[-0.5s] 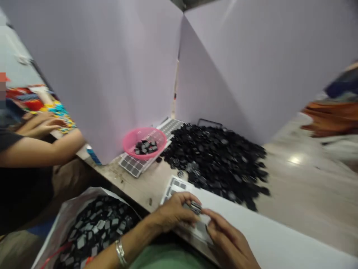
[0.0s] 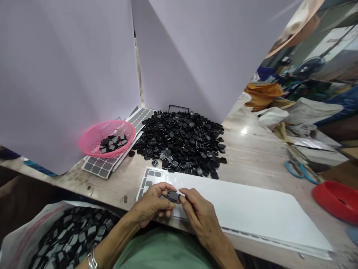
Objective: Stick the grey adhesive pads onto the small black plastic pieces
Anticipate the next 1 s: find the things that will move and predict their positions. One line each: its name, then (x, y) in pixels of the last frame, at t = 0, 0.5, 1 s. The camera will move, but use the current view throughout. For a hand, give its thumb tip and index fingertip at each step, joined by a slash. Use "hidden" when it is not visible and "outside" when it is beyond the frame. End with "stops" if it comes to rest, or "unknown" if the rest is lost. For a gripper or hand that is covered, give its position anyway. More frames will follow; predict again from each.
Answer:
left hand: (177, 205)/(176, 191) (177, 206)/(176, 192) (171, 192)/(168, 193)
right hand: (184, 197)/(178, 192) (183, 198)/(178, 202) (179, 201)/(175, 205)

